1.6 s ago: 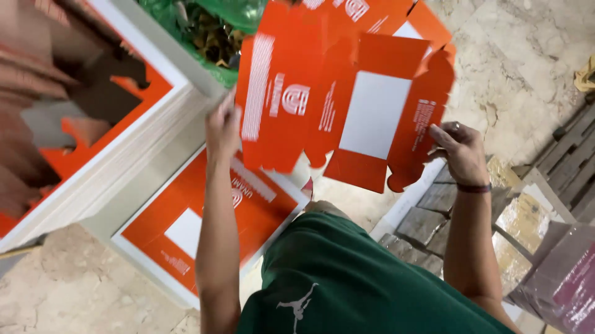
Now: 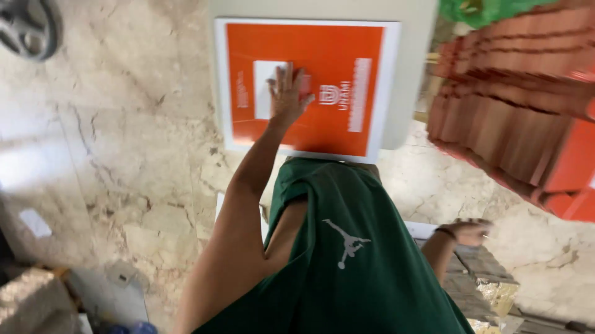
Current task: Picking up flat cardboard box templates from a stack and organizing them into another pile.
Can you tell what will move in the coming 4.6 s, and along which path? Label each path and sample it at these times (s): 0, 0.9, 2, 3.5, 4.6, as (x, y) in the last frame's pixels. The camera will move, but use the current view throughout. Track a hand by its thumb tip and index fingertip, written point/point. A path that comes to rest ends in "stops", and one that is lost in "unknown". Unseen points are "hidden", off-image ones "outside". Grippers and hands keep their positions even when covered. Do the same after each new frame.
orange printed cardboard sheets with white border: (305, 88) (312, 102) (305, 100) (301, 92) (306, 111)
left hand: (315, 92)/(305, 67) (253, 43)/(245, 26) (343, 128)/(363, 91) (307, 116)/(342, 114) (310, 137)/(343, 124)
right hand: (494, 225)/(488, 223) (359, 156)/(363, 158) (362, 157)/(373, 178) (416, 145)/(408, 141) (325, 148)/(319, 157)

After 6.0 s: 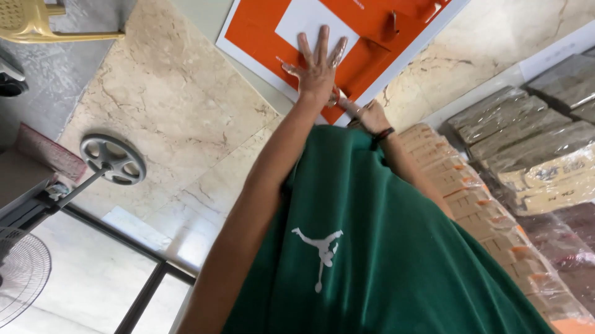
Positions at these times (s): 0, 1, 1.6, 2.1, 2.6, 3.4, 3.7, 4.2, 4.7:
orange printed cardboard sheets with white border: (339, 20) (352, 4) (341, 37) (336, 56) (328, 27) (326, 20) (333, 21) (372, 15) (361, 29)
left hand: (313, 78)/(345, 37) (285, 25)/outside (328, 127)/(307, 118) (407, 112)/(398, 108) (423, 53)/(413, 18) (399, 0)/outside (372, 44)/(357, 1) (316, 94)/(281, 90) unknown
right hand: (340, 100)/(352, 121) (362, 85)/(359, 90) (420, 53)/(439, 44) (462, 53)/(458, 48) outside outside (450, 23)/(438, 38) outside/(477, 4) (401, 31)/(396, 29)

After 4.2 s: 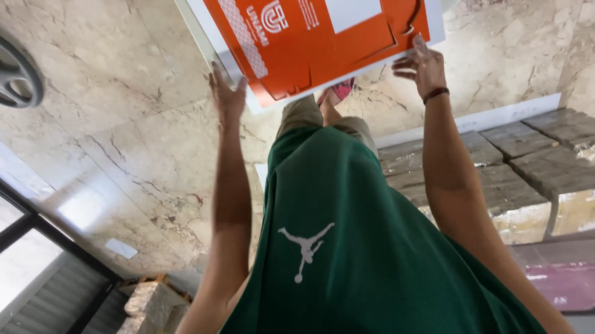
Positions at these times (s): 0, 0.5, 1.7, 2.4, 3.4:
orange printed cardboard sheets with white border: (316, 20) (304, 30) outside outside outside
right hand: (415, 35)/(400, 52) (336, 46)/(334, 44) (321, 43)/(323, 73) (382, 47)/(370, 69) outside

